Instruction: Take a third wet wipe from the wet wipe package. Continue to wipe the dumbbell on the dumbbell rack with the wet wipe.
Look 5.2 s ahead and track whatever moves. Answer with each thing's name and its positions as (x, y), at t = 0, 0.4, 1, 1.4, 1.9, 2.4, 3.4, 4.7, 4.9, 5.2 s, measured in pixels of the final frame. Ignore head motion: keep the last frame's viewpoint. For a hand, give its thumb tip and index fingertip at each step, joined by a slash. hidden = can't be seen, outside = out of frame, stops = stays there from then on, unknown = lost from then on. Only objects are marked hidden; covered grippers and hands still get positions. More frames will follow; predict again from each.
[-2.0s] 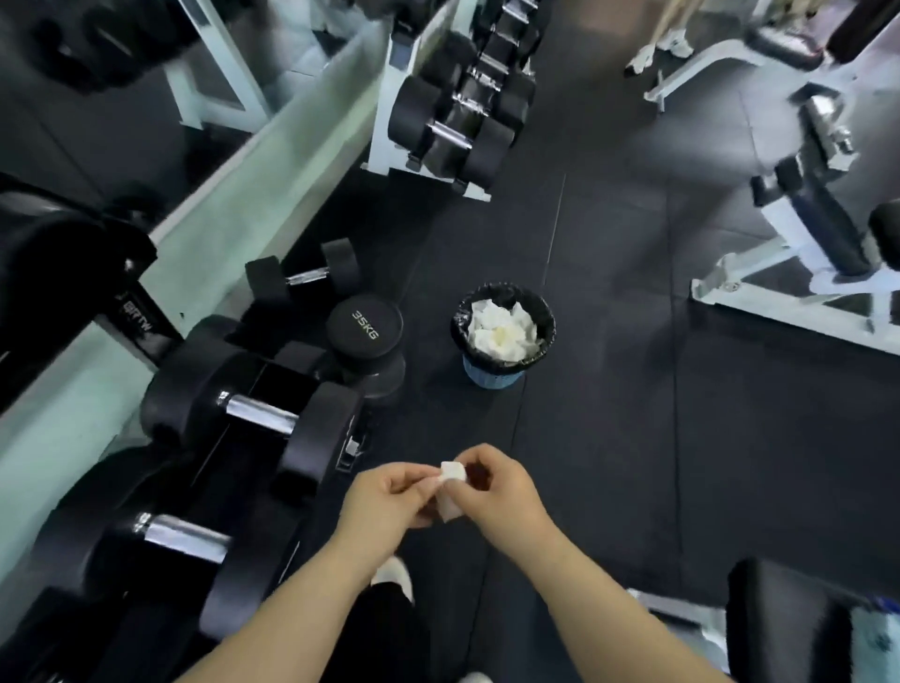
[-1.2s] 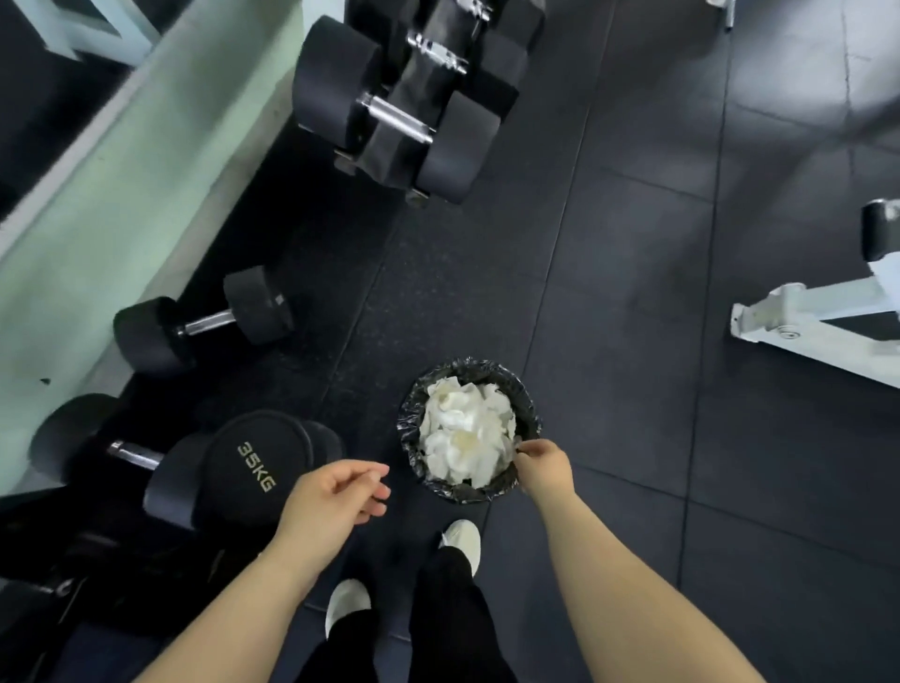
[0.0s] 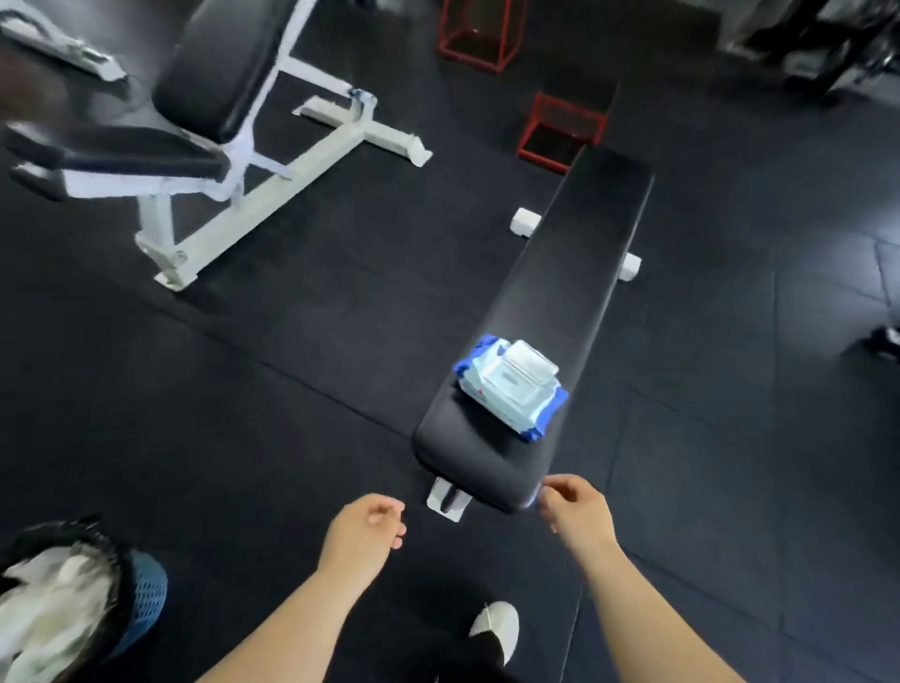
white wet wipe sheet: hidden hidden hidden hidden (540, 355) (617, 365) outside hidden hidden hidden
left hand: (393, 507)/(408, 509) (484, 387)/(475, 362) (493, 384)/(496, 345) (496, 383)/(497, 344) (497, 382)/(499, 345) (544, 351)/(558, 332) unknown
right hand: (542, 494)/(531, 485) (543, 404)/(538, 394) (510, 376)/(513, 382) (515, 374)/(514, 382) (559, 363)/(555, 350) (651, 370)/(649, 359) outside unknown

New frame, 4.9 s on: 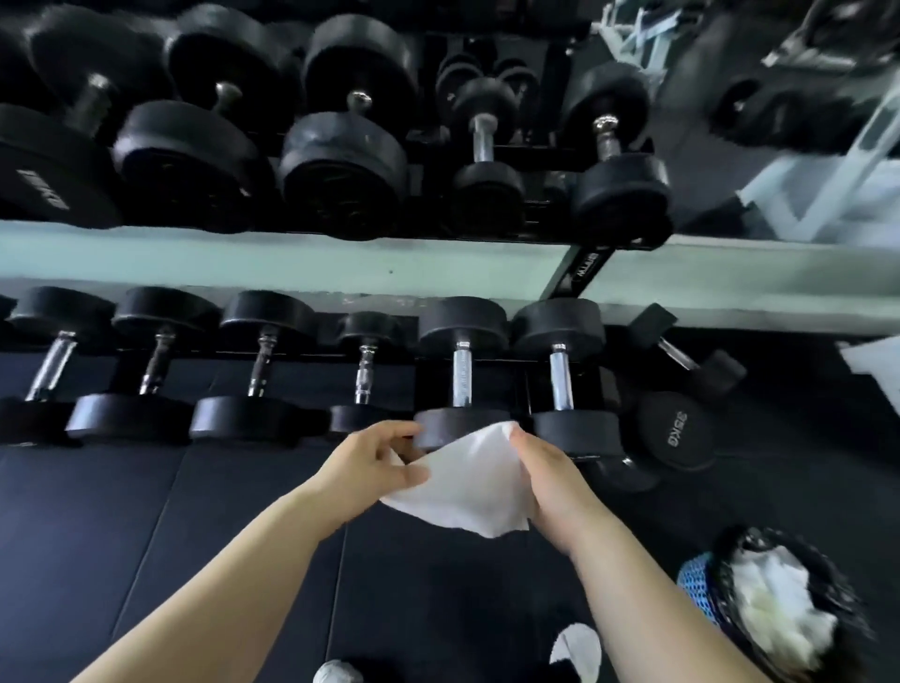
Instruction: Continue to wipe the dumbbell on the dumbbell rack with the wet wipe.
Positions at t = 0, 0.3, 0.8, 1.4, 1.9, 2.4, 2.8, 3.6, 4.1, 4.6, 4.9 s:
white wet wipe sheet: (467, 482) (685, 472) (707, 434) (638, 359) (548, 392) (557, 397) (552, 394) (549, 387) (574, 369) (571, 382) (573, 392)
left hand: (430, 462)/(431, 425) (646, 466)/(657, 482) (708, 423)/(686, 426) (586, 403)/(590, 401) (578, 413)/(577, 406) stops
right hand: (501, 425)/(475, 442) (719, 418)/(677, 439) (727, 420)/(688, 412) (635, 363)/(634, 376) (558, 399)/(550, 396) (574, 388)/(556, 395) (570, 391)/(551, 395) (570, 385)/(566, 394) (576, 375)/(571, 361) (562, 378)/(565, 377) (565, 397)/(569, 397)

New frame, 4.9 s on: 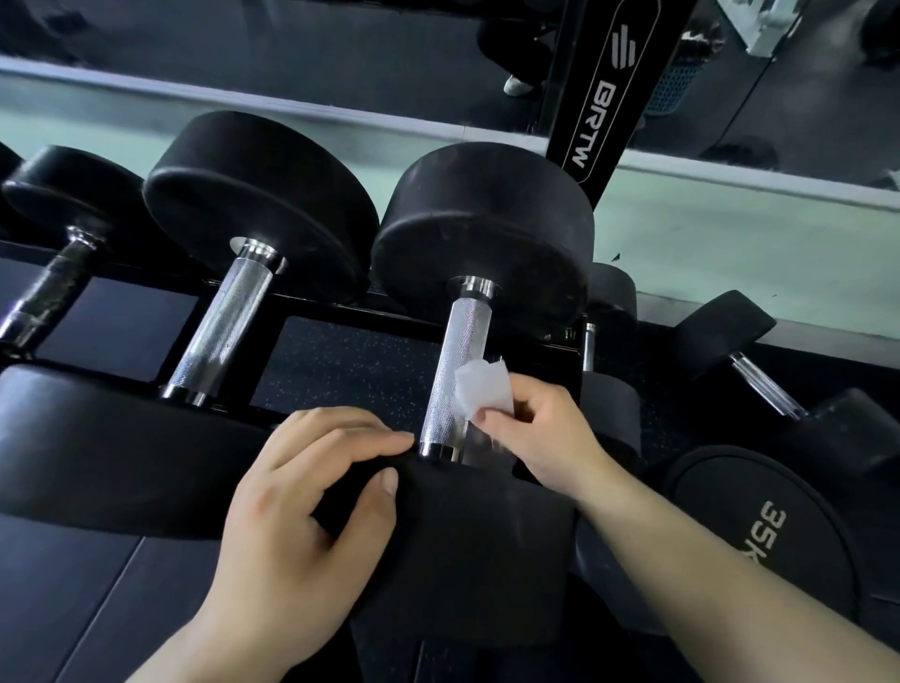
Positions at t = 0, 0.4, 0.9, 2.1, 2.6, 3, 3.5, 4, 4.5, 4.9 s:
white wet wipe sheet: (484, 401) (480, 402) (480, 394) (323, 319) (435, 345) (437, 318) (421, 365) (426, 380) (421, 350) (421, 406)
left hand: (390, 462)/(421, 427) (389, 458)/(422, 427) (392, 464)/(420, 429) (345, 298)/(329, 317) (461, 340)/(444, 334) (460, 329)/(445, 317) (450, 367)/(435, 372) (442, 387)/(425, 379) (435, 325)/(437, 323) (426, 389)/(450, 382)
right hand: (465, 411)/(464, 412) (463, 414)/(458, 411) (460, 383)/(459, 392) (477, 375)/(456, 381) (520, 388)/(488, 420) (515, 396)/(486, 424) (510, 400)/(484, 431) stops

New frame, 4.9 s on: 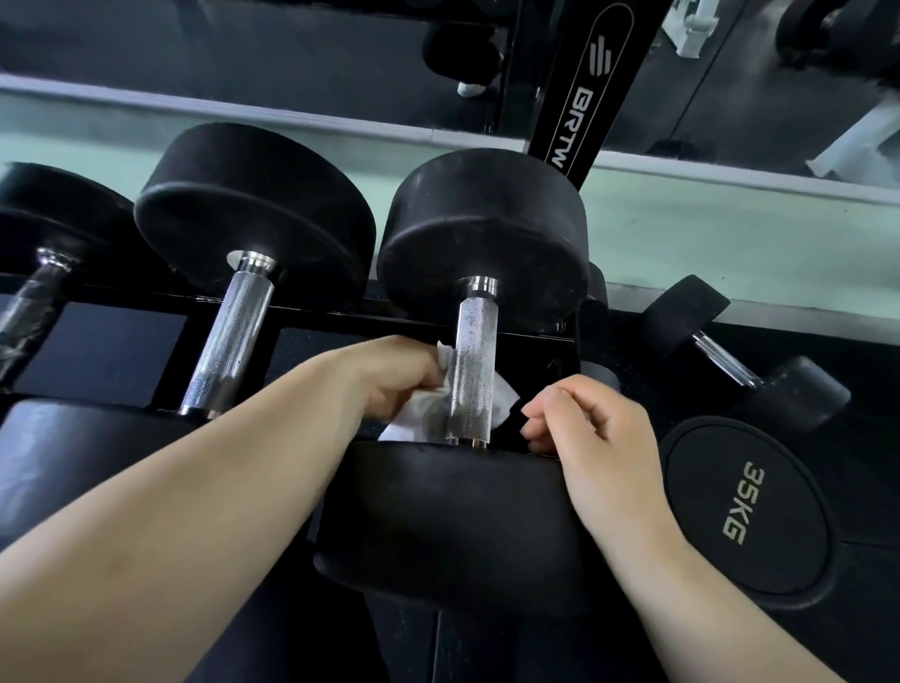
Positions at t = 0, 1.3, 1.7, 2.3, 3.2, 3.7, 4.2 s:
white wet wipe sheet: (439, 406) (447, 405) (444, 418) (399, 259) hidden hidden (49, 241)
left hand: (440, 389)/(467, 380) (432, 395)/(471, 380) (425, 411)/(467, 405) (323, 126)/(385, 169) unknown
right hand: (539, 396)/(520, 425) (545, 399)/(532, 421) (544, 395)/(531, 422) (509, 351)/(503, 334) unknown

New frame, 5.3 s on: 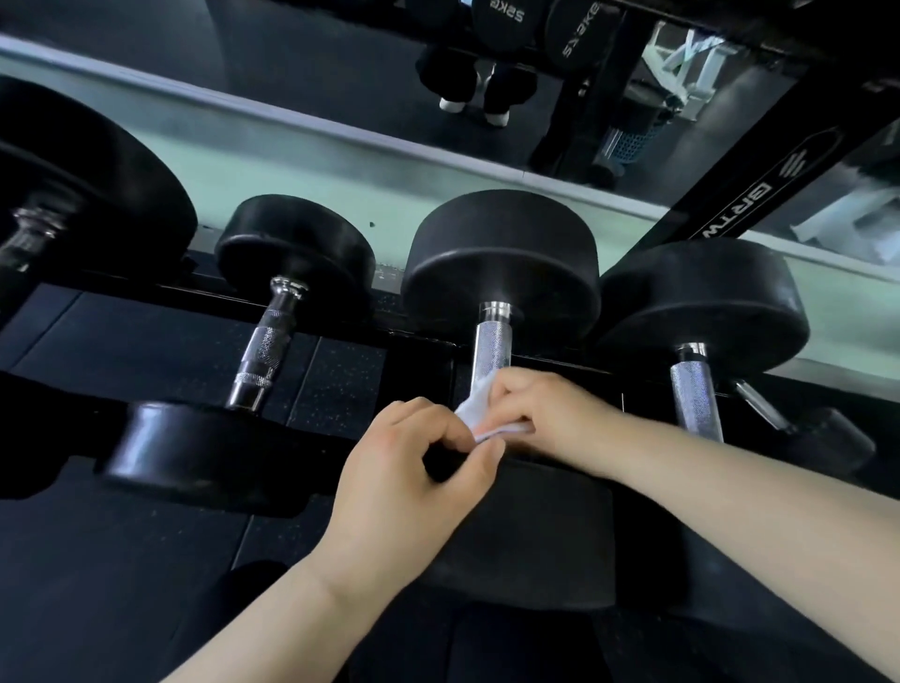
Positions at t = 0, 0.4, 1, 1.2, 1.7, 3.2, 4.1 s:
white wet wipe sheet: (482, 410) (478, 401) (496, 385) (488, 424) (515, 371) (522, 432) (452, 373)
left hand: (501, 448)/(479, 470) (504, 447)/(479, 470) (500, 447)/(475, 472) (500, 447)/(475, 475) (498, 444)/(475, 475) (503, 448)/(476, 475) (456, 317)/(422, 336)
right hand: (467, 433)/(465, 440) (477, 409)/(469, 407) (486, 378)/(475, 377) (482, 435)/(470, 434) (503, 360)/(505, 349) (492, 418)/(497, 416) (513, 359)/(506, 347)

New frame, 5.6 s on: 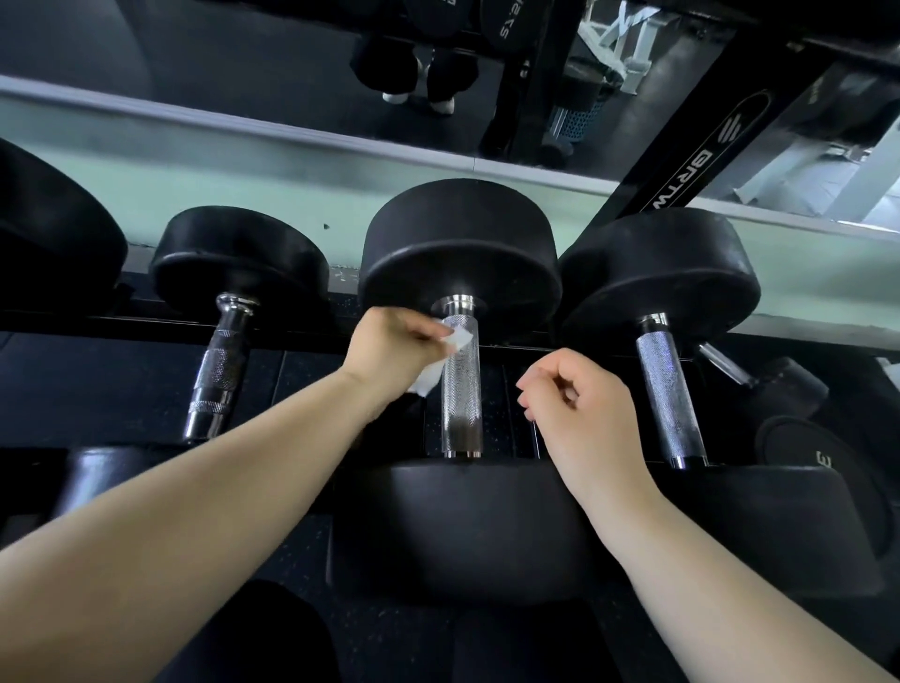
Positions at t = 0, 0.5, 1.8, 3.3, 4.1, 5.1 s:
white wet wipe sheet: (440, 355) (435, 405) (421, 406) (397, 375) hidden (193, 383)
left hand: (453, 345)/(452, 329) (454, 389)/(452, 384) (417, 396)/(423, 400) (380, 356)/(403, 343) unknown

